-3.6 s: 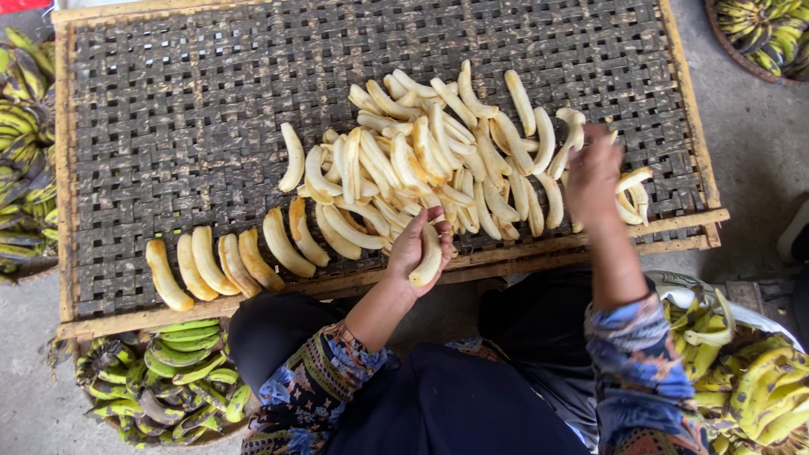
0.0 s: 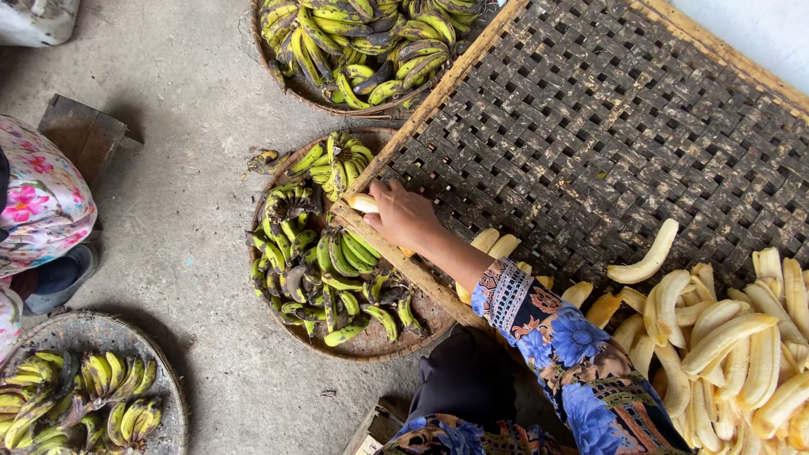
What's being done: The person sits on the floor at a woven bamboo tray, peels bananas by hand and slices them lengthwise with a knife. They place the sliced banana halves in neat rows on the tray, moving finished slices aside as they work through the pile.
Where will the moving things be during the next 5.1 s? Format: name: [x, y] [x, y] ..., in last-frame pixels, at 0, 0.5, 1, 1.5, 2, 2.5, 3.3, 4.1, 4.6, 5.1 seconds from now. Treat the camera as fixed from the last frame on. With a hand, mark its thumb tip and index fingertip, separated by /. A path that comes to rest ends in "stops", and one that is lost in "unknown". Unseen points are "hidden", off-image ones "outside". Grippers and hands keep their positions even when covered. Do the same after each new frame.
peeled banana half: [365, 203] [376, 227] stops
peeled banana half: hidden [378, 188] [391, 194] [392, 202] [391, 220] stops
peeled banana half: [480, 246] [480, 246] [480, 246] [480, 246] [464, 283] [450, 271] [401, 181] [408, 171] [409, 183] [396, 199]
right hand: [366, 219]/[379, 198] [377, 203]/[390, 183] [406, 211]/[412, 203] [413, 220]/[411, 208] [478, 313]/[453, 265] [467, 278]/[459, 267] [398, 196]/[411, 183] [421, 195]/[423, 186] [427, 217]/[437, 201] outside

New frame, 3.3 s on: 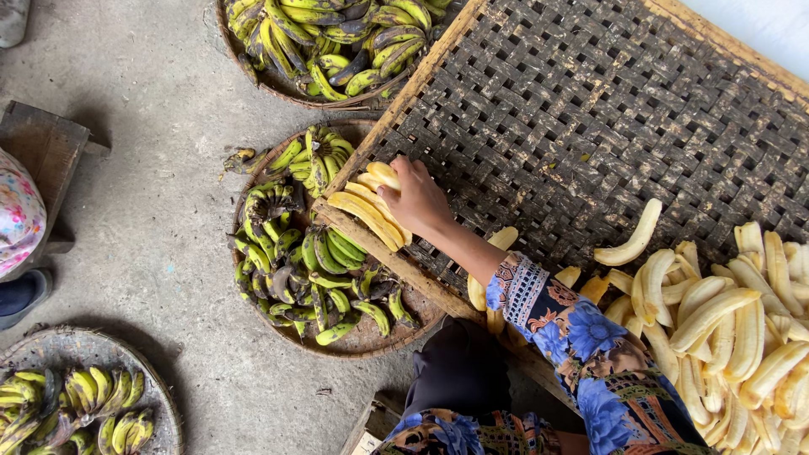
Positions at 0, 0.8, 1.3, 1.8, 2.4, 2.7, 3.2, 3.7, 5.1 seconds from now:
peeled banana half: [386, 174] [392, 165] [398, 180] [399, 199] stops
peeled banana half: [487, 263] [487, 263] [487, 263] [487, 263] [487, 275] [487, 288] [556, 291] [756, 389] [761, 445]
left hand: outside outside outside [629, 426]/[646, 414] [517, 289]/[476, 239] [524, 294]/[476, 258] [568, 264]/[557, 245] [746, 319]/[746, 335] [758, 389]/[725, 348]
right hand: [383, 191]/[396, 176] [406, 188]/[408, 180] [414, 211]/[423, 194] outside/[779, 450] outside outside outside [785, 356]/[767, 322] [784, 407]/[778, 391]

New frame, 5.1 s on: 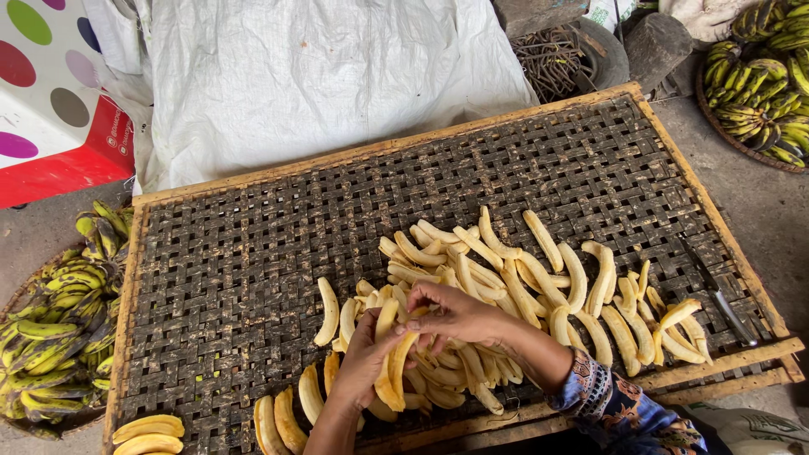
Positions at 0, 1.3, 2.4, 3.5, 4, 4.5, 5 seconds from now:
peeled banana half: [386, 321] [294, 297] [154, 388] [118, 406] stops
peeled banana half: [396, 368] [130, 411] outside [140, 378] [133, 382] stops
peeled banana half: [267, 427] [267, 427] [267, 427] [267, 427] [267, 427] [251, 439] [146, 356]
left hand: [401, 326]/[395, 311] [46, 448]/[87, 421] outside outside outside outside outside
right hand: [412, 324]/[413, 315] [293, 281]/[297, 276] [179, 380]/[175, 371] [152, 367]/[160, 363] [274, 443]/[240, 449] [265, 424]/[258, 424] [161, 362]/[161, 342]

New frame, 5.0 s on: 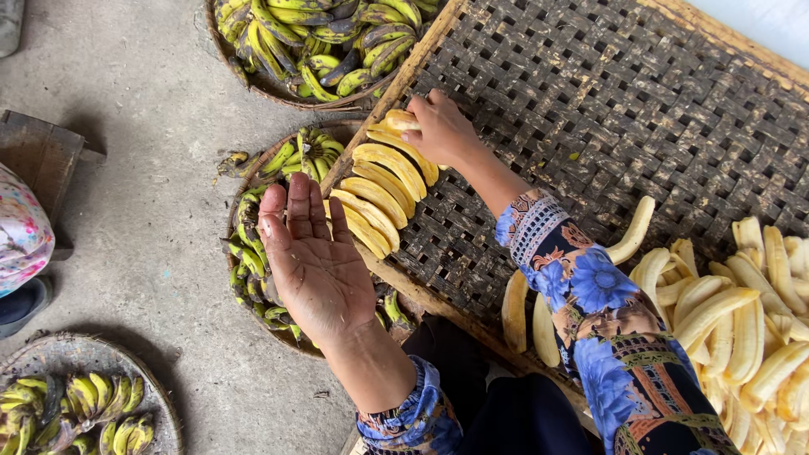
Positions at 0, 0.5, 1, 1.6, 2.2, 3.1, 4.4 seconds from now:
peeled banana half: [402, 121] [399, 121] [398, 84] [413, 111] [425, 127] stops
peeled banana half: [514, 311] [514, 311] [514, 311] [514, 311] [505, 333] [416, 89] [426, 35]
left hand: [262, 228]/[273, 192] [260, 230]/[273, 194] [264, 229]/[278, 193] [267, 226]/[286, 194] [270, 230]/[291, 201] [266, 222]/[285, 203] [274, 220]/[291, 206]
right hand: [405, 137]/[416, 117] [401, 134]/[414, 115] [403, 101]/[414, 79] [425, 136]/[434, 126] [506, 328]/[485, 311] [419, 104]/[423, 80] [429, 54]/[432, 28]

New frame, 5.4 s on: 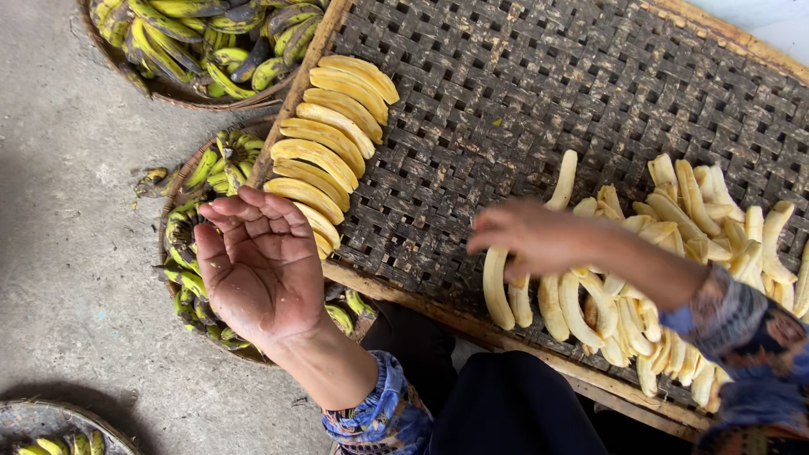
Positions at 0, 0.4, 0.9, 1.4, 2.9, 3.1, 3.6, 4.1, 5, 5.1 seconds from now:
peeled banana half: [496, 287] [499, 307] [502, 291] [406, 86] [367, 26] [360, 26] [375, 39] stops
peeled banana half: [520, 298] [520, 298] [520, 298] [520, 298] [520, 298] [520, 298] [520, 298] [527, 308] [427, 55] [413, 30]
left hand: [195, 229]/[204, 215] [209, 225]/[216, 210] [195, 219]/[200, 204] [200, 220]/[201, 207] [207, 219]/[208, 205] [212, 218]/[214, 205] [201, 220]/[205, 215] [216, 224]/[223, 217] [216, 214]/[216, 200] [215, 213]/[215, 198]
right hand: [506, 277]/[464, 251] [505, 298]/[476, 301] [507, 299]/[490, 301] [402, 100]/[406, 85] [390, 45]/[396, 38] [385, 41]/[386, 35] [513, 256]/[493, 234] [527, 308]/[502, 302] [409, 59]/[410, 39] [399, 39]/[402, 14]

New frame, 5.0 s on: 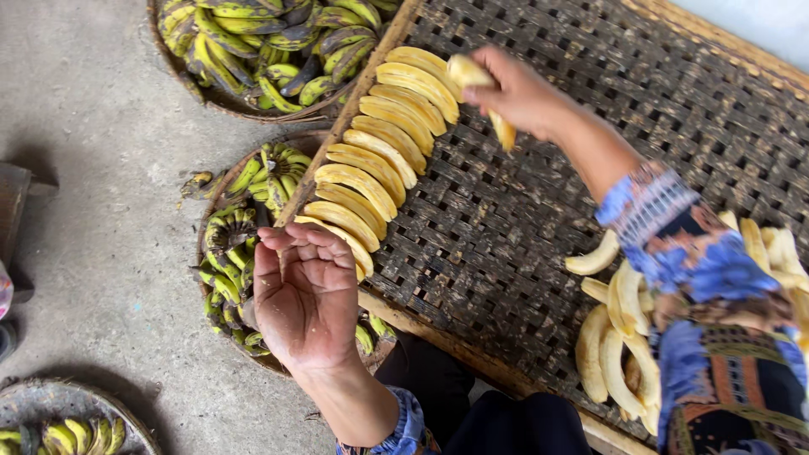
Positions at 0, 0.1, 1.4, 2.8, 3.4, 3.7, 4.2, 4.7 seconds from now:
peeled banana half: [484, 96] [472, 68] [447, 0] [457, 46] [457, 46] hidden hidden hidden
curved pale peeled banana: [595, 258] [595, 258] [595, 258] [595, 258] [570, 243] [548, 239] [545, 250] [545, 250]
left hand: [257, 247]/[259, 236] [256, 246]/[258, 234] [267, 251]/[268, 241] [259, 254]/[261, 248] [256, 252]/[259, 251] [242, 255]/[247, 258] [233, 259]/[238, 276] [240, 258]/[248, 277]
right hand: [463, 96]/[465, 74] [454, 74]/[459, 49] [451, 12]/[456, 5] [585, 261]/[574, 224] [549, 247]/[559, 200] [534, 252]/[545, 210] [594, 406]/[565, 383] [593, 406]/[576, 392]

